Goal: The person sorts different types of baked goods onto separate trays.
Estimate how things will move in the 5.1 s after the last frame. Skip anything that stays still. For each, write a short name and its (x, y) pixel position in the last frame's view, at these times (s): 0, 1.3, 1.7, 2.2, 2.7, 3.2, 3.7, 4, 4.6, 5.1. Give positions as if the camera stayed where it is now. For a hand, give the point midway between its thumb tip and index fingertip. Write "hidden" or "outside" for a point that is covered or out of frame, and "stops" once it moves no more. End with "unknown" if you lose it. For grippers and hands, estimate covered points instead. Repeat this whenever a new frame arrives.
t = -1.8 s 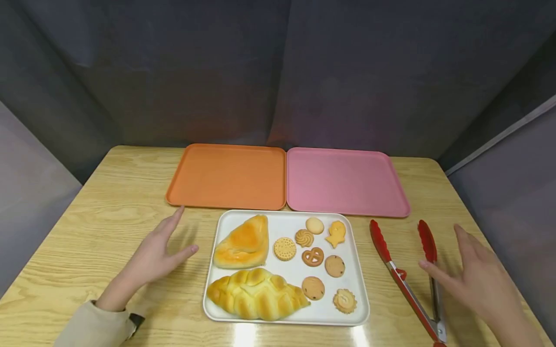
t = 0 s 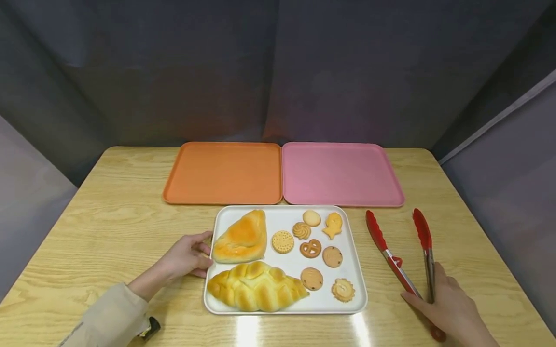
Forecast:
red and steel tongs: (414, 267) (421, 256) (421, 255) (425, 252) (409, 248) (384, 237) (360, 229) (344, 225) (318, 225) (300, 227)
right hand: (423, 274) (433, 264) (430, 270) (436, 265) (423, 262) (402, 251) (380, 239) (365, 233) (338, 226) (319, 226)

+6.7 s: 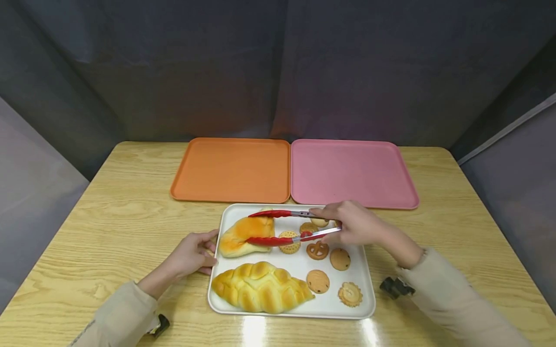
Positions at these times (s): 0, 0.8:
red and steel tongs: (301, 226) (301, 205)
triangular bread: (249, 233) (249, 206)
right hand: (322, 225) (323, 207)

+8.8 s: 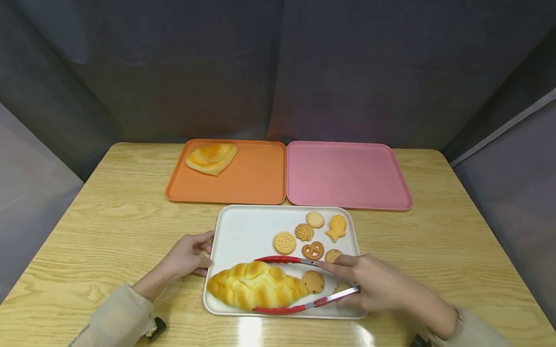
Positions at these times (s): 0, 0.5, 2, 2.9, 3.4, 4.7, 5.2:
red and steel tongs: (311, 283) (312, 282) (312, 218) (301, 180) (292, 177) (299, 187) (317, 197)
long braided bread: (256, 286) (257, 282) (258, 213) (263, 169) (263, 163) (260, 171) (260, 171)
right hand: (334, 279) (335, 279) (335, 222) (321, 187) (309, 181) (318, 193) (339, 205)

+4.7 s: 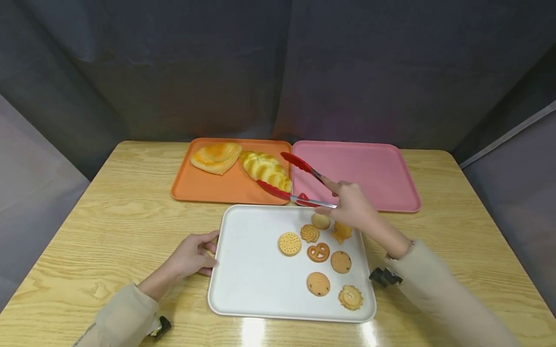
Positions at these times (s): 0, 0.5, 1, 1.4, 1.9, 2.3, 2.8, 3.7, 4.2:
red and steel tongs: (305, 187) (323, 197) (334, 209) (320, 199) (315, 205) (330, 214) (343, 237) (335, 253) (333, 250)
right hand: (324, 193) (345, 206) (354, 218) (340, 207) (335, 213) (351, 221) (365, 243) (354, 259) (354, 254)

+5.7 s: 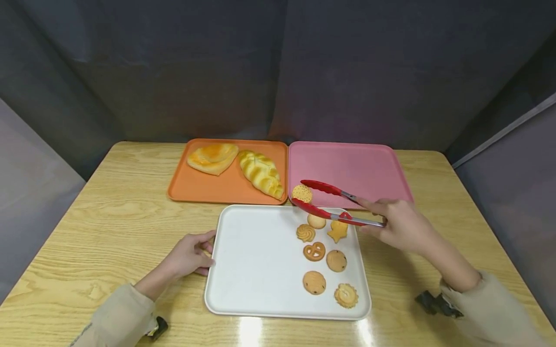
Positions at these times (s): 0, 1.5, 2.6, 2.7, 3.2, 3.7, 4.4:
red and steel tongs: (342, 206) (337, 165) (342, 176) (343, 179) (361, 198) (369, 214) (359, 240)
round dotted biscuit: (301, 194) (310, 155) stops
right hand: (364, 215) (354, 172) (362, 184) (364, 188) (385, 209) (393, 224) (382, 245)

